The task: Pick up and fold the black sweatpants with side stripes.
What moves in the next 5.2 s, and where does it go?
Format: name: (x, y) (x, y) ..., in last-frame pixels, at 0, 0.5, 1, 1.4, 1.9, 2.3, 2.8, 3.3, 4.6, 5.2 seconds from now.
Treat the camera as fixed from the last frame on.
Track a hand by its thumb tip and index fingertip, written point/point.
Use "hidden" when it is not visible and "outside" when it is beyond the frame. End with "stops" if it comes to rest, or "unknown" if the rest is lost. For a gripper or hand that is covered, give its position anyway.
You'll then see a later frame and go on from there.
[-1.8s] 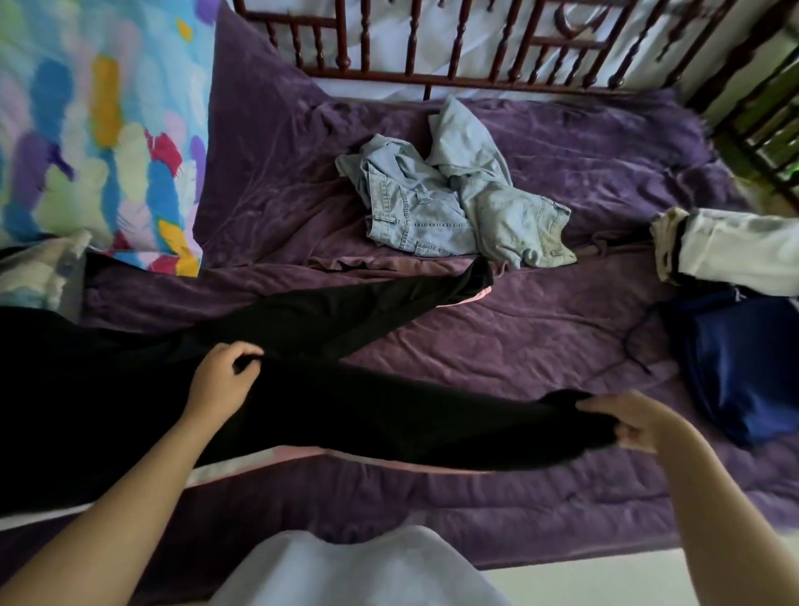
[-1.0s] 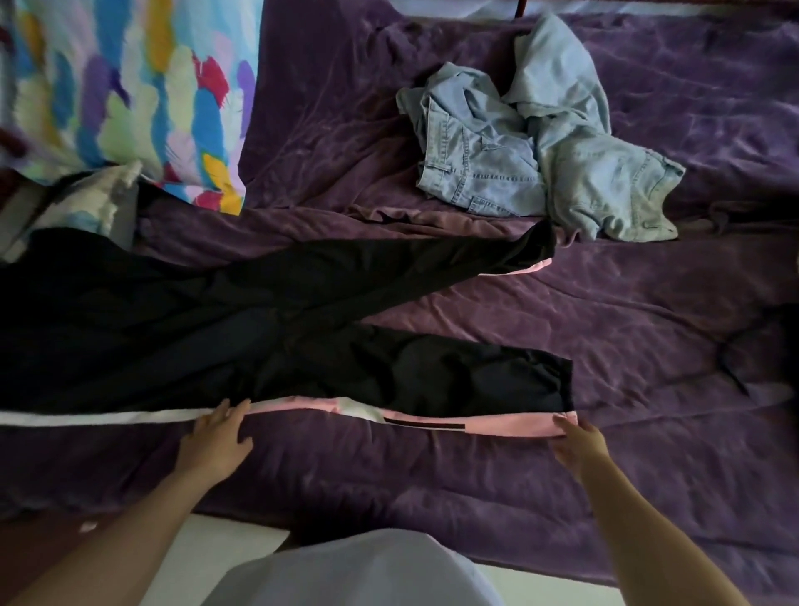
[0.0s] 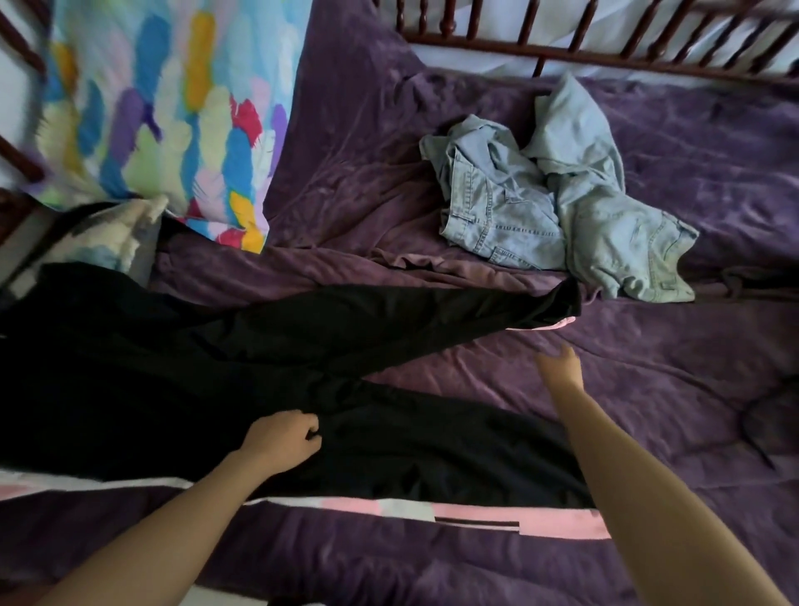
black sweatpants with pink and white side stripes: (256, 387) (319, 369) (324, 365) (295, 393) (271, 394) (244, 383) (224, 419) (264, 444) (347, 440) (340, 442)
left hand: (323, 429)/(319, 424) (369, 375)/(357, 347) (381, 389)/(385, 378) (186, 323)/(188, 301) (95, 274)/(113, 256) (32, 249)/(19, 242) outside (87, 540)/(133, 454) (394, 577)/(428, 543) (392, 563)/(404, 503)
right hand: (534, 353)/(553, 343) (556, 308)/(564, 315) (615, 343)/(619, 349) (457, 318)/(473, 297) (362, 321)/(361, 298) (392, 341)/(405, 325) (418, 447)/(418, 424) (410, 477)/(410, 452) (593, 443)/(599, 429) (615, 471)/(628, 475)

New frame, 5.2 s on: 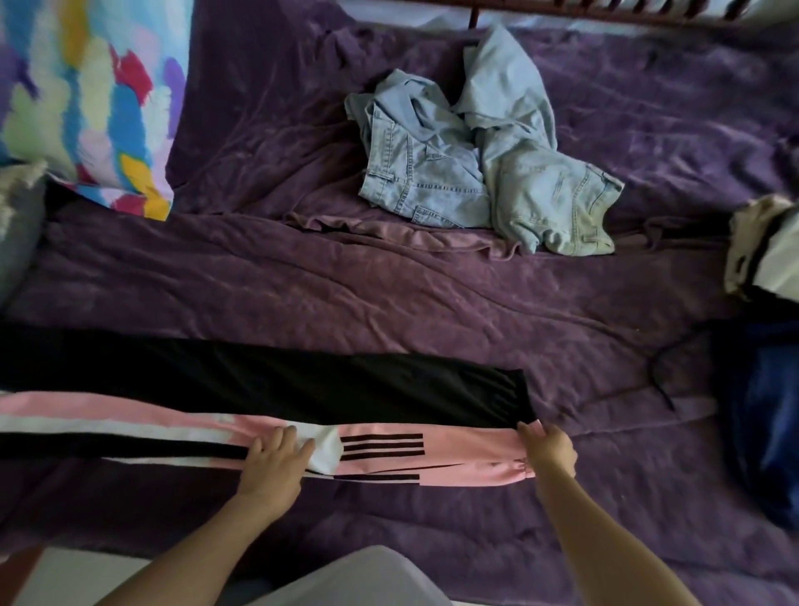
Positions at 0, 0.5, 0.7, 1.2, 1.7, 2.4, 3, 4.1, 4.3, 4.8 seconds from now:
black sweatpants with pink and white side stripes: (237, 406) (215, 408) (211, 414) (171, 424) outside outside outside outside (21, 394) (46, 385)
left hand: (285, 519)/(304, 462) (218, 487)/(233, 458) (198, 476)/(217, 419) (221, 458)/(225, 439) (51, 313)/(114, 341) outside outside (67, 394)/(65, 392) (69, 402)/(64, 386) (55, 442)/(89, 409)
right hand: (520, 421)/(536, 425) (514, 454)/(519, 458) (528, 447)/(536, 461) (534, 422)/(553, 430) (111, 368)/(134, 348) (204, 421)/(240, 399) (287, 409)/(278, 424) (54, 445)/(82, 423) (69, 477)/(121, 418) (155, 503)/(151, 438)

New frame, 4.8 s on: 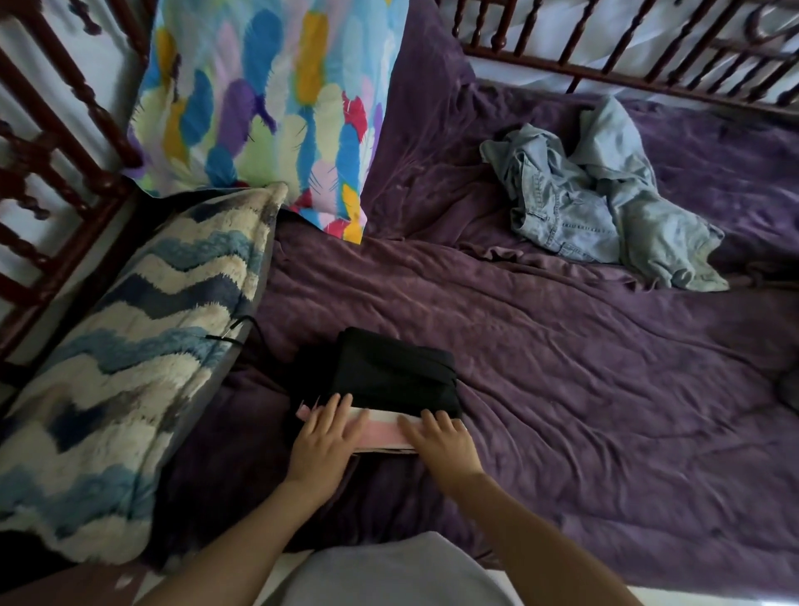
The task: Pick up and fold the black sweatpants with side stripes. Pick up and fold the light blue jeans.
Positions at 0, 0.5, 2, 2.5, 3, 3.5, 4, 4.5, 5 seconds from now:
black sweatpants with pink and white side stripes: (385, 390) (452, 378) outside outside outside outside outside outside hidden
left hand: (346, 445)/(362, 415) (405, 410)/(422, 376) outside outside outside outside outside outside outside
right hand: (435, 503)/(408, 444) (516, 407)/(505, 381) outside outside outside outside outside outside outside

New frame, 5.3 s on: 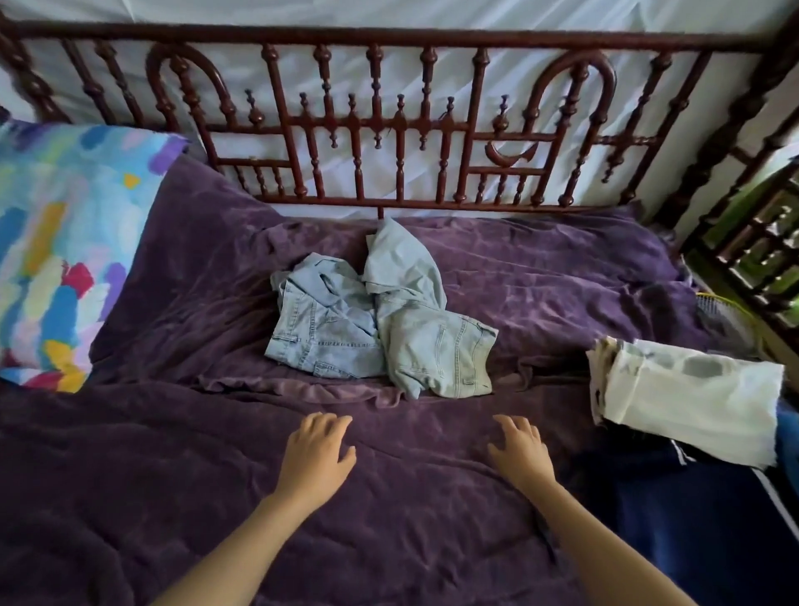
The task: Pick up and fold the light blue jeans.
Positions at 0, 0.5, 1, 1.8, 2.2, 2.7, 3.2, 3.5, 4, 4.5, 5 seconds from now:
light blue jeans: (422, 319) (422, 319) (420, 324) (444, 349) (400, 390) (368, 270) (352, 359) (336, 399) (322, 408) (331, 412) (359, 315)
left hand: (349, 487)/(346, 444) (386, 406)/(385, 382) (352, 443)/(352, 414) (418, 341)/(409, 296) (323, 416)/(324, 399) (56, 171)/outside (124, 249)/(100, 218) (171, 333)/(157, 320) (158, 344)/(142, 327) (88, 346)/(86, 315) outside
right hand: (490, 443)/(494, 412) (476, 389)/(488, 377) (474, 380)/(482, 384) (399, 321)/(392, 299) (367, 450)/(429, 395) (533, 150)/(509, 126) (403, 331)/(523, 238) (281, 415)/(329, 408) (312, 383)/(328, 349) (426, 338)/(420, 349) (700, 97)/(659, 111)

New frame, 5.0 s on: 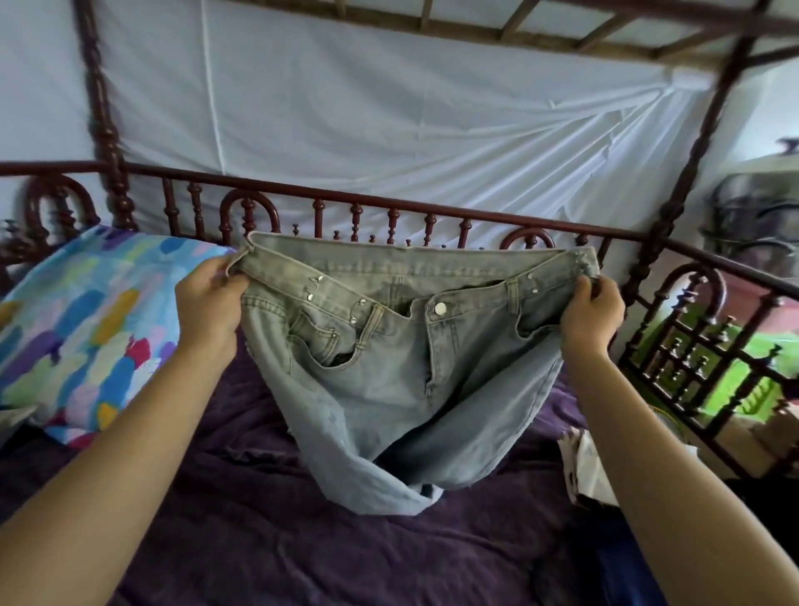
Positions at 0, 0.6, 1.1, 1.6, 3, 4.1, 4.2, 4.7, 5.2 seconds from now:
light blue jeans: (406, 381) (420, 466) (417, 546) (308, 524) (71, 541) (218, 515) (219, 511) (190, 514) (169, 539)
left hand: (248, 279)/(253, 256) (260, 415)/(271, 396) outside/(316, 519) outside/(238, 530) outside/(68, 584) outside/(238, 588) outside/(243, 581) outside outside/(230, 584)
right hand: (593, 275)/(580, 277) (553, 331)/(541, 354) (492, 416)/(495, 439) (337, 392)/(353, 421) (256, 581)/(283, 595) (404, 516)/(412, 514) (408, 517)/(416, 517) outside/(495, 603) (415, 555)/(423, 552)

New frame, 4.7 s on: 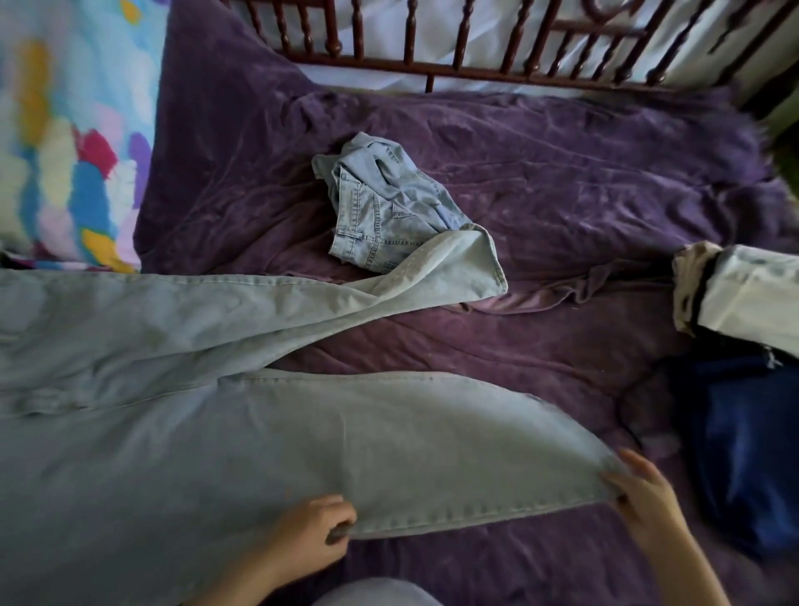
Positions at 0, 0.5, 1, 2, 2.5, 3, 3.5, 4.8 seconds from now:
light blue jeans: (237, 387) (226, 392) (239, 355) (262, 368) (244, 428) (262, 388) (255, 419) (255, 419)
left hand: (345, 537)/(348, 525) (307, 451)/(305, 425) (290, 313)/(278, 273) (261, 306)/(256, 311) (263, 405)/(248, 393) (285, 251)/(274, 217) (317, 505)/(279, 454) outside/(128, 589)
right hand: (606, 486)/(605, 461) (502, 400)/(507, 392) (488, 298)/(500, 293) (536, 357)/(540, 363) (487, 477)/(496, 484) (584, 315)/(588, 321) (523, 447)/(560, 441) outside

